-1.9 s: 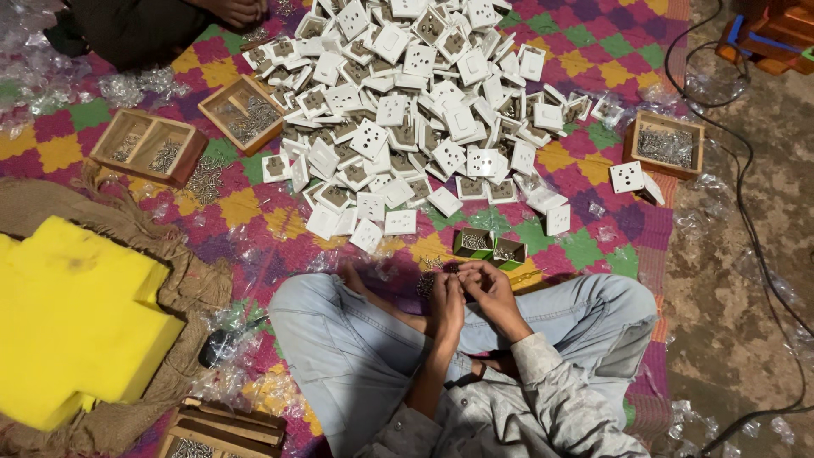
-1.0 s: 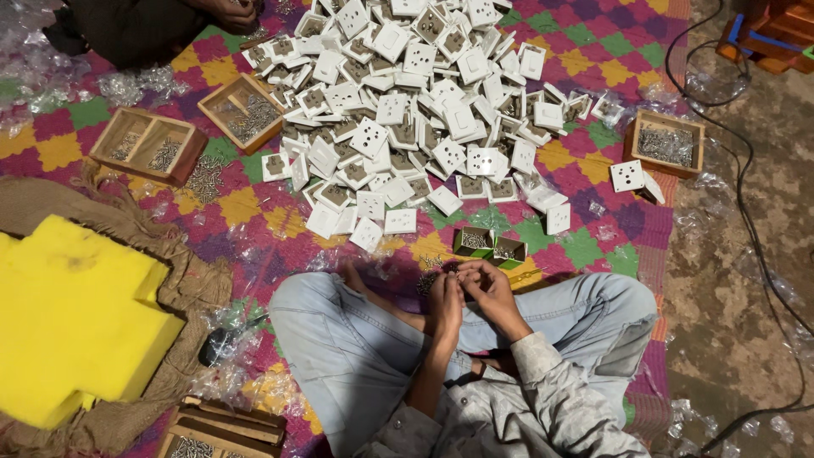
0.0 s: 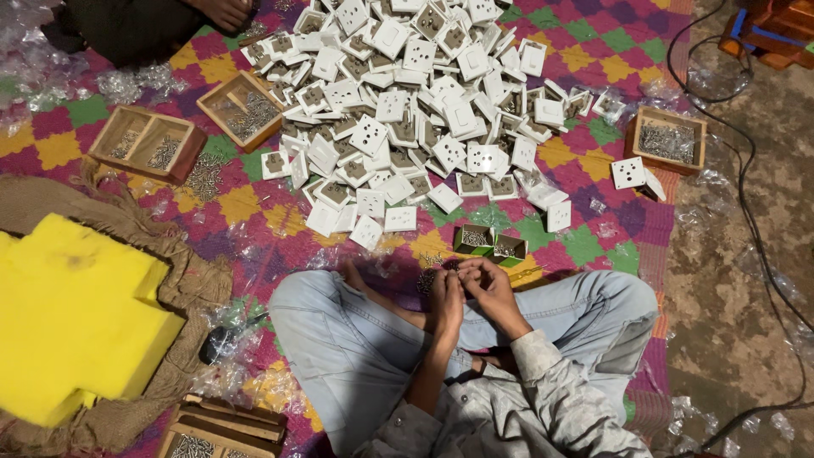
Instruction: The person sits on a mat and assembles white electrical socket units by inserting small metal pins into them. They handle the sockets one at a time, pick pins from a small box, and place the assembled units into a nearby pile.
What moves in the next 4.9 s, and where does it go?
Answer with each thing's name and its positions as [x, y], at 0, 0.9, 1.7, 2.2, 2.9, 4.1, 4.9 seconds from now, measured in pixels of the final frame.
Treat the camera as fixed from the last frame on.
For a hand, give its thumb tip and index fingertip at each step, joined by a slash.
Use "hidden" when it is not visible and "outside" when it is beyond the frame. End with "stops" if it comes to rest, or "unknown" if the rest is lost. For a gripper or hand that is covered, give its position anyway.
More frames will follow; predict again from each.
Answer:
left hand: [451, 270]/[460, 279] [453, 274]/[460, 279] [450, 273]/[457, 284] [448, 272]/[459, 288] [447, 272]/[454, 290] [445, 274]/[460, 284] [444, 283]/[457, 305]
right hand: [463, 277]/[460, 266] [464, 280]/[460, 269] [464, 281]/[460, 271] [463, 284]/[459, 272] [462, 285]/[458, 275] [461, 286]/[455, 276] [470, 288]/[466, 284]

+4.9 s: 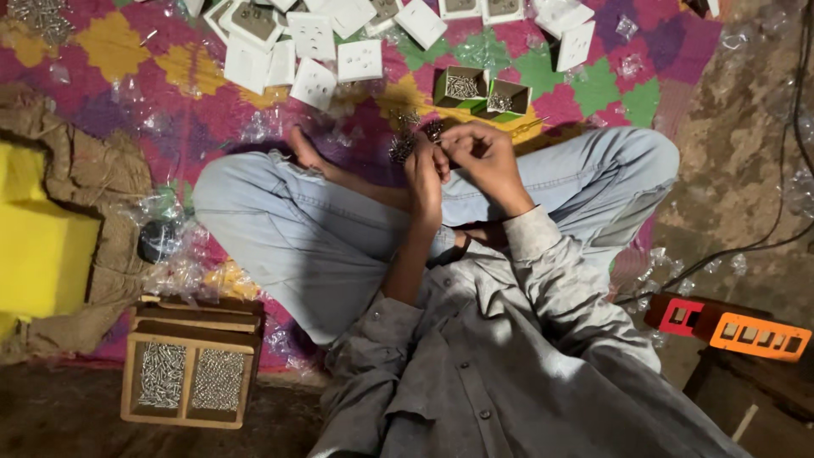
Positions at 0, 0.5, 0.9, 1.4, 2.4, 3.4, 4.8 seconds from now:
left hand: [419, 137]/[436, 162] [421, 139]/[440, 162] [397, 142]/[420, 159] [400, 140]/[424, 160] [433, 116]/[436, 117] [422, 119]/[438, 126] [394, 127]/[414, 123]
right hand: [451, 143]/[447, 138] [503, 90]/[508, 80] [460, 125]/[462, 119] [458, 158]/[452, 146] [446, 122]/[442, 119] [437, 127]/[434, 124] [416, 136]/[414, 135]

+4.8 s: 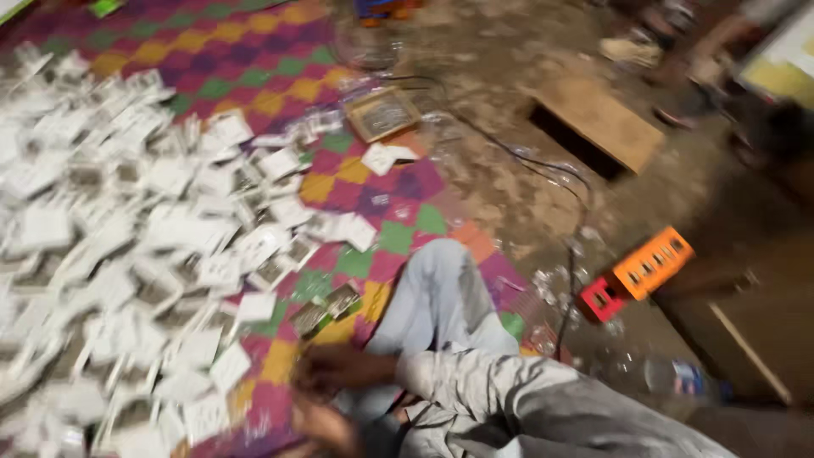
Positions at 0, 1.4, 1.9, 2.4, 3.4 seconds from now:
left hand: [293, 390]/[306, 372] [311, 389]/[317, 383] [303, 390]/[322, 385] [306, 380]/[327, 388] outside
right hand: [311, 382]/[311, 381] [315, 387]/[312, 381] [317, 383]/[316, 379] [316, 371]/[317, 370] [487, 243]/[491, 246]

